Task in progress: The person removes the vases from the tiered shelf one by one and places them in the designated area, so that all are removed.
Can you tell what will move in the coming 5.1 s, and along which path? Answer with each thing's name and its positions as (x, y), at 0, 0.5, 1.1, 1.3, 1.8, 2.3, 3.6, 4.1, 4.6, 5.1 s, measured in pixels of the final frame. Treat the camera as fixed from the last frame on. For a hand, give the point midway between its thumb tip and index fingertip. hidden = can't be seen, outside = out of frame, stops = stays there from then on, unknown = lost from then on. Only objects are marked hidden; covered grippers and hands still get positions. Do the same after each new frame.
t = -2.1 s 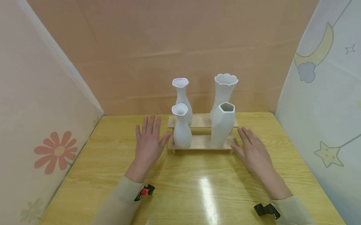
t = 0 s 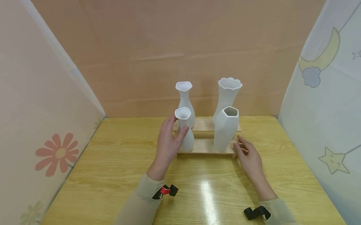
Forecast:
small white vase with wavy rim: (185, 131) (185, 131) (185, 132) (185, 132) (185, 131) (181, 130) (151, 126) (151, 122) (155, 121) (158, 122)
left hand: (186, 121) (187, 123) (188, 124) (188, 124) (188, 125) (183, 123) (150, 119) (150, 115) (155, 114) (157, 115)

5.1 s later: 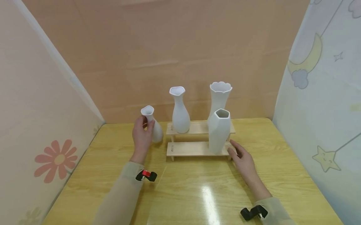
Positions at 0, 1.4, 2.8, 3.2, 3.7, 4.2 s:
left hand: (153, 119) (156, 119) (148, 115) (146, 112) (162, 114) (184, 116)

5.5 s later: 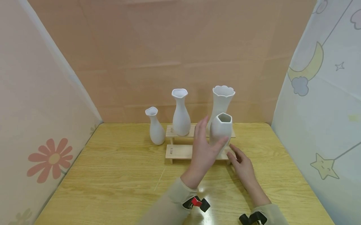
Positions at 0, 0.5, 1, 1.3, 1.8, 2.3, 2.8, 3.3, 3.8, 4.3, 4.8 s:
faceted white vase with pentagonal opening: (221, 134) (221, 134) (221, 135) (221, 135) (222, 135) (222, 135) (218, 135) (201, 135) (179, 139) (159, 137) (144, 134)
left hand: (222, 127) (223, 129) (224, 130) (224, 130) (224, 130) (224, 130) (221, 130) (204, 132) (181, 135) (159, 133) (143, 129)

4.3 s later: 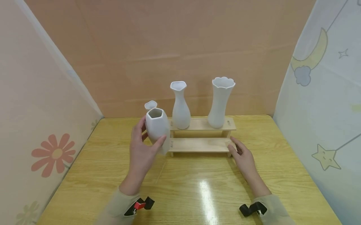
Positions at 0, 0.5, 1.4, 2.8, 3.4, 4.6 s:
faceted white vase with pentagonal opening: (159, 131) (145, 129) (135, 122) (139, 118) stops
left hand: (158, 127) (142, 124) (132, 116) (138, 112) (137, 113) (137, 107)

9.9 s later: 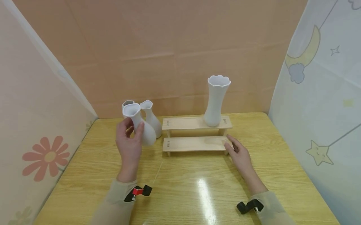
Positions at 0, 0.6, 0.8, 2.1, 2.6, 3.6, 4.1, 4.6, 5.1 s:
white bulbous vase with flared angular rim: (141, 126) (146, 129) (146, 129) (150, 133) stops
left hand: (139, 120) (145, 124) (145, 124) (149, 128) (150, 129) (149, 129) (146, 126) (137, 117) (167, 101)

